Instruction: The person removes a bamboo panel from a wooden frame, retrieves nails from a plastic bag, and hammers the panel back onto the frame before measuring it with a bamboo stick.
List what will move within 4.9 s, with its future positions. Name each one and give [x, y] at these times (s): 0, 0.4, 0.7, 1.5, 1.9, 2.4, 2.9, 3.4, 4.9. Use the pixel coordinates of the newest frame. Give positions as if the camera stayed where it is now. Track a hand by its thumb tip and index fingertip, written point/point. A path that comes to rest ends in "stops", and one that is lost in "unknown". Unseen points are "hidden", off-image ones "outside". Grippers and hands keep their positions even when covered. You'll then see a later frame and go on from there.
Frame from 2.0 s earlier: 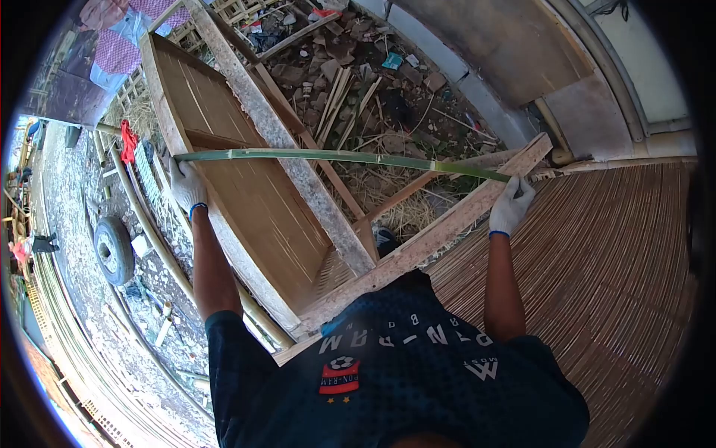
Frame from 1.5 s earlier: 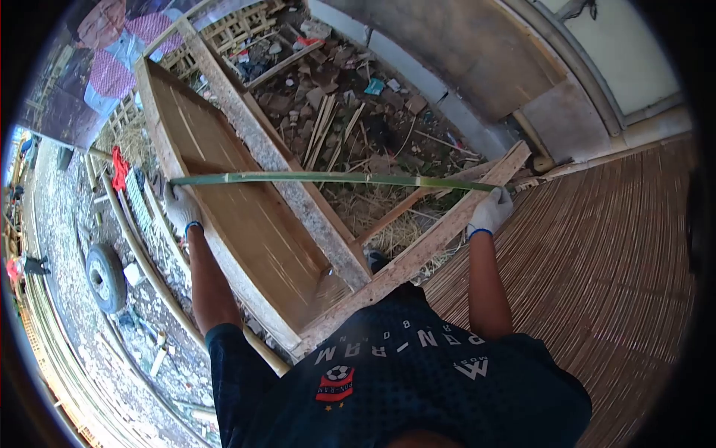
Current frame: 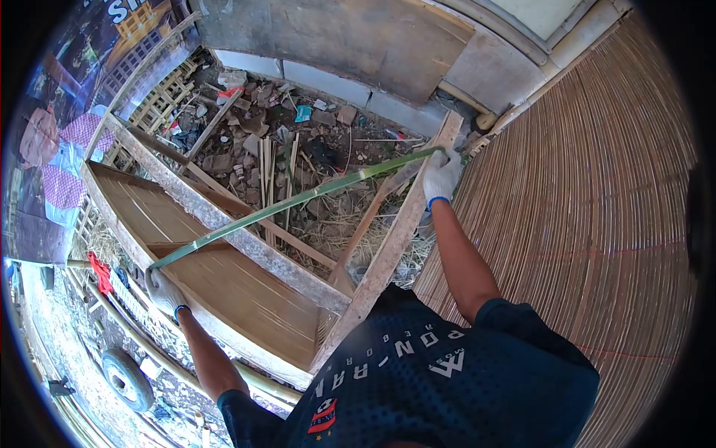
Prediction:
green bamboo stick: [296, 199] [295, 197] [291, 208] [290, 211] [287, 214] [281, 227] [296, 218] [309, 209] [323, 205]
left hand: [152, 271]/[148, 269] [158, 276]/[156, 272] [168, 289]/[163, 285] [168, 290]/[166, 287] [170, 296]/[166, 290] [169, 307]/[170, 301] [175, 306]/[173, 301] stops
right hand: [438, 151]/[448, 149] [447, 140]/[452, 138] [445, 133]/[450, 135] [441, 132]/[451, 133] [441, 131]/[452, 133] [442, 130]/[451, 133] [450, 139]/[450, 134] stops

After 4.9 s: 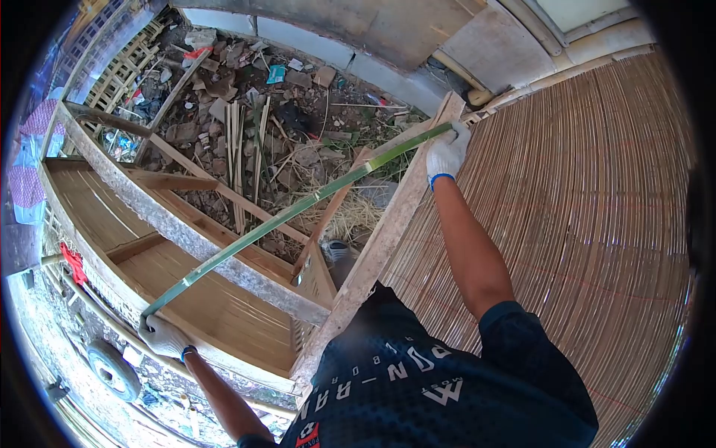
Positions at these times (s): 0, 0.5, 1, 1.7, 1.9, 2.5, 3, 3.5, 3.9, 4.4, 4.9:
green bamboo stick: [296, 208] [286, 215] [257, 232] [257, 230] [258, 226] [255, 224] [255, 224] [252, 226] stops
left hand: [144, 318]/[145, 314] [147, 322]/[145, 314] [148, 325]/[142, 315] [149, 325]/[143, 314] [143, 323]/[143, 312] [145, 300]/[142, 306] stops
right hand: [454, 130]/[454, 123] [454, 130]/[453, 124] [452, 129]/[452, 125] [455, 125]/[454, 126] [451, 116]/[455, 123] [439, 109]/[450, 117] [438, 110]/[453, 121] [439, 111]/[441, 133] [440, 111]/[439, 133] stops

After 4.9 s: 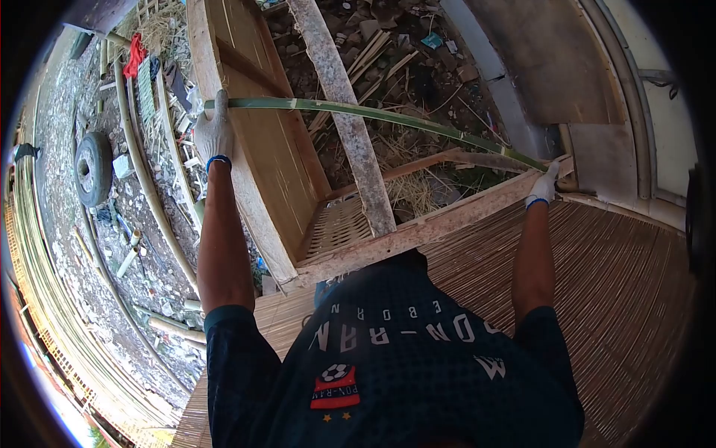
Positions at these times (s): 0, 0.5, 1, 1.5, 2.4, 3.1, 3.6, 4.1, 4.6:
green bamboo stick: [384, 115] [384, 115] [391, 117] [409, 122] [427, 127] [432, 130] [435, 132] [441, 133] [449, 133]
left hand: [224, 93]/[220, 112] [223, 92]/[219, 112] [223, 92]/[217, 110] [223, 92]/[215, 111] [216, 97]/[210, 105] [213, 97]/[213, 112] [212, 95]/[211, 115] [212, 95]/[210, 113] [205, 93]/[208, 112]
right hand: [557, 160]/[540, 171] [557, 159]/[539, 174] [555, 160]/[542, 175] [558, 160]/[554, 172] [554, 165]/[548, 173] [558, 166]/[551, 172] [554, 166]/[550, 175] [555, 166]/[555, 177] [554, 169]/[550, 173]

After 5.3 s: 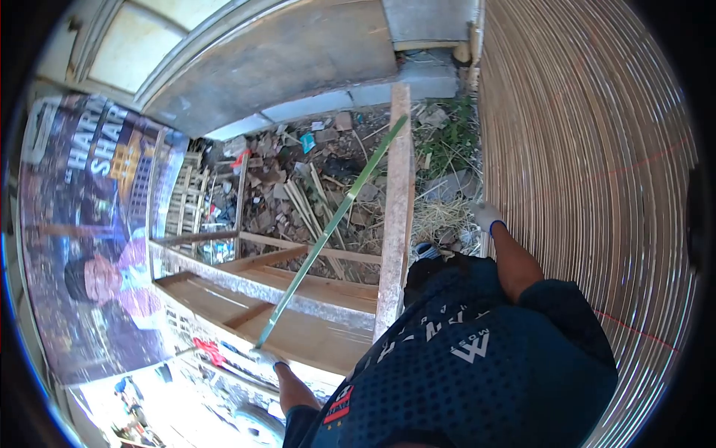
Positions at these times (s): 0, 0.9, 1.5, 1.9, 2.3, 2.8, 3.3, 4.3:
green bamboo stick: [327, 233] [316, 219] [314, 241] [310, 259] [314, 251] [309, 257] stops
left hand: [246, 348]/[260, 350] [247, 338]/[252, 334] [256, 337]/[261, 340] [254, 344]/[264, 347] [255, 342]/[263, 345] [247, 348]/[263, 352] [254, 349]/[255, 350] [251, 344]/[264, 347]
right hand: [468, 206]/[475, 212] [443, 311]/[452, 306] [434, 286]/[444, 277] [375, 231]/[403, 207] stops

